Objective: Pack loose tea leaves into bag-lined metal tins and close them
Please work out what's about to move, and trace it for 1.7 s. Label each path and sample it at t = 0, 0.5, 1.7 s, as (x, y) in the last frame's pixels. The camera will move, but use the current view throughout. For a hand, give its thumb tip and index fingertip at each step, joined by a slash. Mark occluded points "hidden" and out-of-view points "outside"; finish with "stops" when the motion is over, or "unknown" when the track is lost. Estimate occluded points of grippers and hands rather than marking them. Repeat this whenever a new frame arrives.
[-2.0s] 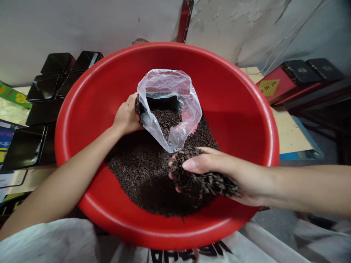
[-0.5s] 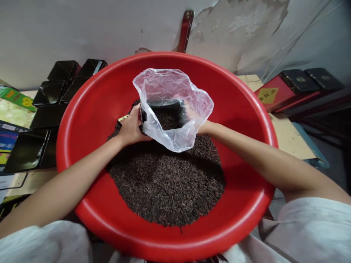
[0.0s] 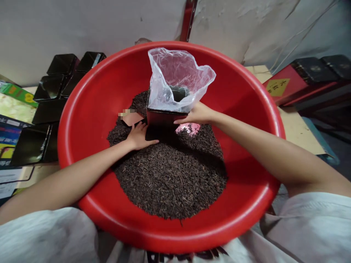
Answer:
metal tea tin with plastic bag liner: (171, 101) (170, 97) (161, 109)
left hand: (158, 141)/(148, 127) (168, 160)/(161, 149) (119, 93)/(115, 102)
right hand: (174, 124)/(168, 104) (173, 122)/(167, 99) (171, 132)/(165, 100)

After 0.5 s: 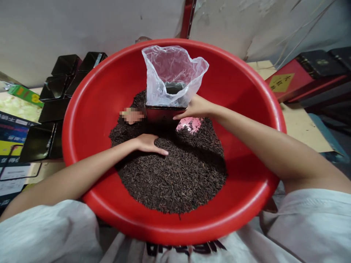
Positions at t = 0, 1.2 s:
metal tea tin with plastic bag liner: (169, 95) (161, 107)
left hand: (169, 157)/(162, 147) (117, 91)/(114, 100)
right hand: (173, 120)/(167, 98) (171, 129)/(164, 99)

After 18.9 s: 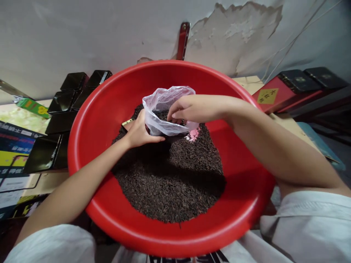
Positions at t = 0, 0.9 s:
right hand: (174, 118)/(169, 127) (170, 134)/(168, 141)

